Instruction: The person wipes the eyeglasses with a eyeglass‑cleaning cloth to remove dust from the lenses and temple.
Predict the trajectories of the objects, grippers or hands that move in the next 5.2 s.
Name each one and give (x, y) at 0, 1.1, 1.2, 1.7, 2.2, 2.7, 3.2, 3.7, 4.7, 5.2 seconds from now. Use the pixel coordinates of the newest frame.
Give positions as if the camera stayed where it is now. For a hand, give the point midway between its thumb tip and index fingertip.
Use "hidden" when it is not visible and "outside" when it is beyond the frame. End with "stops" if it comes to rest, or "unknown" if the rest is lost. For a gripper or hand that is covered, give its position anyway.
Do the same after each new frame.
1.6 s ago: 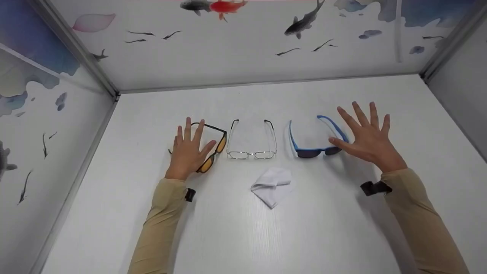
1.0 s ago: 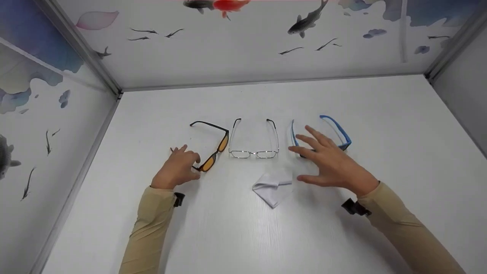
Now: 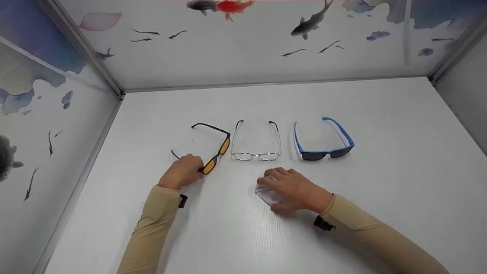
black-framed glasses with yellow lenses: (218, 154) (213, 139) (215, 138) (235, 129) (265, 122) (284, 117) (286, 116) (286, 117) (293, 121) (289, 118)
white cleaning cloth: (268, 193) (267, 184) (267, 179) (273, 159) (288, 138) (290, 127) (282, 135) (288, 140) (297, 130) (292, 140)
left hand: (207, 176) (207, 165) (209, 164) (229, 156) (258, 152) (278, 147) (281, 144) (280, 148) (285, 151) (282, 149)
right hand: (268, 195) (276, 180) (276, 177) (281, 158) (293, 138) (291, 128) (285, 138) (292, 142) (295, 133) (296, 144)

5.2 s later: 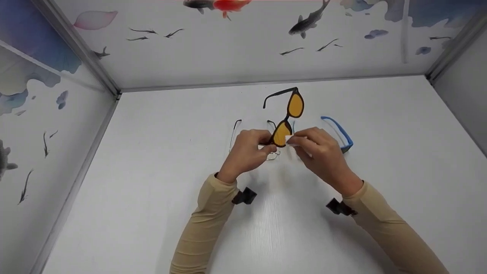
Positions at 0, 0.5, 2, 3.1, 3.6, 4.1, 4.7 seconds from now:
black-framed glasses with yellow lenses: (288, 117) (291, 122) (291, 136) (290, 135) (292, 141) (291, 140) (290, 136)
white cleaning cloth: (291, 140) (278, 144) (308, 126) (302, 141) (306, 132) (315, 132) (305, 140)
left hand: (281, 149) (282, 151) (276, 161) (275, 158) (277, 162) (274, 163) (277, 159)
right hand: (295, 144) (285, 148) (306, 128) (304, 143) (307, 135) (314, 134) (306, 142)

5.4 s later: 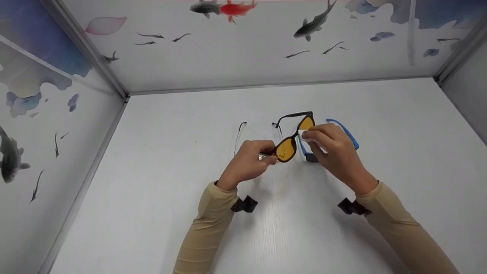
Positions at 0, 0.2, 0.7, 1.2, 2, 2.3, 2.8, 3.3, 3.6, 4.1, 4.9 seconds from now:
black-framed glasses with yellow lenses: (295, 135) (291, 130) (294, 120) (297, 116) (278, 113) (289, 123) (300, 130) (298, 130) (297, 129) (300, 131) (303, 130)
white cleaning cloth: (306, 139) (315, 142) (307, 142) (306, 135) (307, 139) (302, 141) (292, 138) (285, 136) (281, 144) (291, 136) (290, 141)
left hand: (281, 160) (280, 156) (287, 149) (286, 145) (273, 141) (278, 150) (288, 158) (287, 158) (286, 155) (289, 157) (290, 153)
right hand: (310, 141) (315, 142) (310, 143) (309, 138) (313, 140) (308, 141) (298, 138) (287, 139) (285, 149) (294, 138) (294, 146)

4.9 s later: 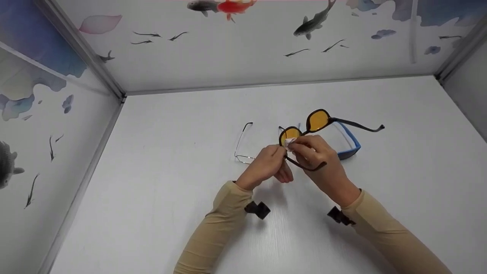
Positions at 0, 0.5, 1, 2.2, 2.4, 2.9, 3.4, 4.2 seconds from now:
white cleaning cloth: (291, 143) (297, 133) (290, 145) (307, 146) (312, 142) (310, 135) (318, 127) (316, 132)
left hand: (292, 155) (295, 157) (296, 155) (288, 158) (288, 158) (291, 163) (296, 167) (290, 164)
right hand: (296, 148) (300, 138) (295, 149) (314, 146) (323, 138) (312, 130) (321, 123) (320, 131)

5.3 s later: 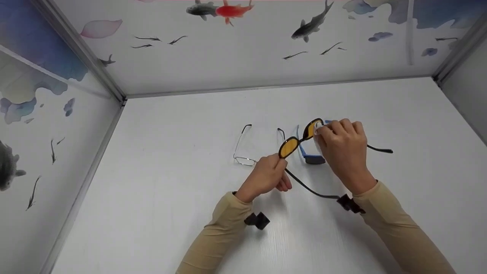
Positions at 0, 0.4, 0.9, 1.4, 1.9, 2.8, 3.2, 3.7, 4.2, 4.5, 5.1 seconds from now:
black-framed glasses with yellow lenses: (301, 140) (301, 141) (300, 142) (298, 138) (273, 122) (277, 123) (286, 129) (293, 134) (287, 126) (280, 123) (272, 121)
white cleaning cloth: (317, 133) (310, 148) (319, 134) (309, 142) (311, 154) (330, 160) (327, 147) (325, 133) (320, 143) (317, 153) (317, 180)
left hand: (290, 167) (290, 169) (289, 170) (285, 163) (264, 148) (261, 145) (268, 150) (272, 154) (266, 145) (260, 142) (255, 139)
right hand: (321, 132) (316, 135) (322, 130) (311, 144) (319, 160) (344, 148) (335, 140) (330, 128) (330, 137) (326, 150) (326, 169)

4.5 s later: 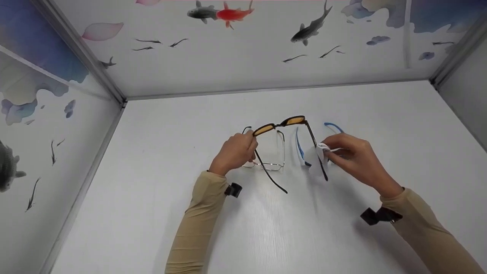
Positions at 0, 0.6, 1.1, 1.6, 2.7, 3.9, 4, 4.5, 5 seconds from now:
black-framed glasses with yellow lenses: (279, 126) (272, 124) (283, 131) (289, 138) (268, 121) (287, 140) (287, 140) (282, 134) (270, 125)
white cleaning cloth: (316, 155) (317, 181) (317, 157) (328, 139) (309, 175) (310, 148) (310, 149) (310, 159) (318, 176)
left hand: (260, 144) (255, 141) (262, 149) (266, 154) (250, 142) (262, 157) (262, 157) (257, 150) (250, 144)
right hand: (325, 152) (325, 170) (324, 148) (333, 135) (319, 170) (317, 146) (316, 147) (319, 161) (325, 172)

